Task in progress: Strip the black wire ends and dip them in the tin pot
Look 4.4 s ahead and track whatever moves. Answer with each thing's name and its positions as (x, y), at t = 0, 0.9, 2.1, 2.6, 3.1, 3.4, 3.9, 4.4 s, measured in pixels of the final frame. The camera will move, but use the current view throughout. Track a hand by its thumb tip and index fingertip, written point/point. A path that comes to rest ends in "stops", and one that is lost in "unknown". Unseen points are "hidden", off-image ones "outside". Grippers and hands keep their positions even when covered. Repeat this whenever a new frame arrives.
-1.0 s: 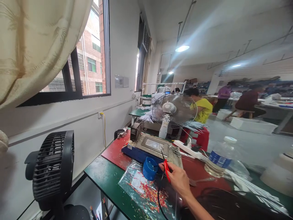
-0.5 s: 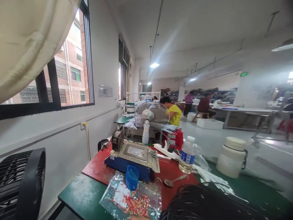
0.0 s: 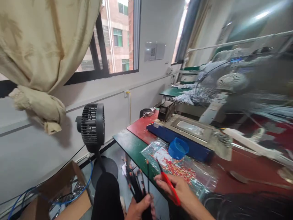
red-handled scissors: (168, 182) (176, 184) (171, 193) (171, 193) (174, 187) (180, 182) (181, 186) (181, 185)
bundle of black wires: (136, 188) (149, 183) (137, 173) (141, 171) (144, 169) (149, 173) (151, 175) (153, 177)
single black wire: hidden (165, 201) (155, 199) (156, 199) (159, 193) (168, 190) (170, 193) (173, 197)
left hand: (149, 194)/(151, 198) (164, 193)/(164, 190) (151, 175)/(149, 178) (156, 174)/(152, 177) (159, 174)/(156, 175) (166, 184)/(165, 184) (170, 184)/(170, 193) (170, 189)/(170, 194)
right hand: (156, 180)/(156, 186) (164, 186)/(166, 195) (166, 202)/(172, 201) (162, 195)/(177, 202) (164, 184)/(177, 198) (171, 174)/(172, 192) (171, 181)/(174, 195) (171, 180)/(176, 197)

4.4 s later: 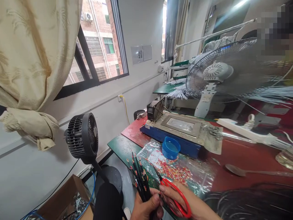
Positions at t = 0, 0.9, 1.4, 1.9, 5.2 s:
red-handled scissors: (170, 189) (169, 189) (167, 188) (169, 188) (180, 141)
single black wire: (162, 203) (160, 203) (159, 201) (159, 204) (182, 175)
left hand: (157, 194)/(161, 199) (156, 192)/(160, 195) (154, 188)/(159, 195) (156, 191)/(159, 193) unknown
right hand: (158, 184)/(167, 202) (157, 184)/(163, 202) (156, 185)/(162, 198) (157, 182)/(166, 198) (174, 137)/(179, 145)

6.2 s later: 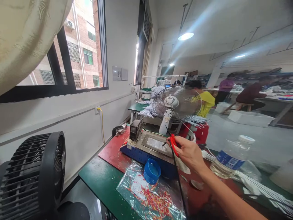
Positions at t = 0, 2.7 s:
single black wire: (179, 180) (174, 174)
left hand: (118, 152)/(127, 150) (121, 176)/(128, 174)
right hand: (169, 140)/(170, 146) (160, 139)/(161, 143)

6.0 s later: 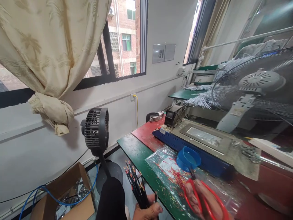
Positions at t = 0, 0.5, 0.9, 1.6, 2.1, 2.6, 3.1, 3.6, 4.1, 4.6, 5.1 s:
red-handled scissors: (201, 196) (185, 205) (180, 211) (185, 211) (189, 209) (175, 218) (178, 219) (184, 209) (186, 207) (187, 212) (186, 211)
bundle of black wires: (139, 190) (130, 194) (149, 197) (146, 193) (152, 193) (139, 186) (143, 185) (150, 193) (150, 192) stops
single black wire: hidden hidden outside outside outside (154, 209) (158, 211) (173, 215) (175, 217) outside (175, 219)
left hand: (155, 203)/(156, 195) (140, 193)/(137, 189) (159, 204)/(162, 215) (163, 204)/(163, 203) (168, 206)/(166, 209) (154, 191)/(153, 195) (159, 192)/(156, 198) (169, 210)/(164, 205) (170, 210)/(168, 212) (171, 214)/(172, 219) (169, 211)/(170, 219)
right hand: (193, 181)/(187, 196) (170, 203)/(176, 211) (166, 207)/(169, 216) (169, 207)/(173, 215) (172, 200)/(176, 212) (164, 219)/outside (165, 214)/outside (172, 197)/(177, 218) (170, 198)/(177, 219) (172, 199)/outside (172, 201)/outside

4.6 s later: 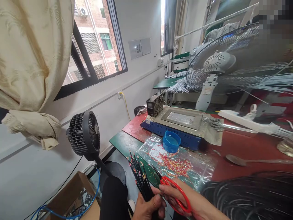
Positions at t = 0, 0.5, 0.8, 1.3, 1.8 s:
single black wire: (165, 200) (163, 199) (160, 198) (163, 198) (163, 200)
left hand: (158, 196)/(162, 200) (157, 193)/(160, 200) (154, 189)/(159, 200) (156, 194)/(159, 199) (155, 195)/(160, 201)
right hand: (158, 182)/(168, 199) (157, 184)/(164, 206) (156, 188)/(162, 202) (157, 182)/(164, 199) (157, 184)/(166, 204)

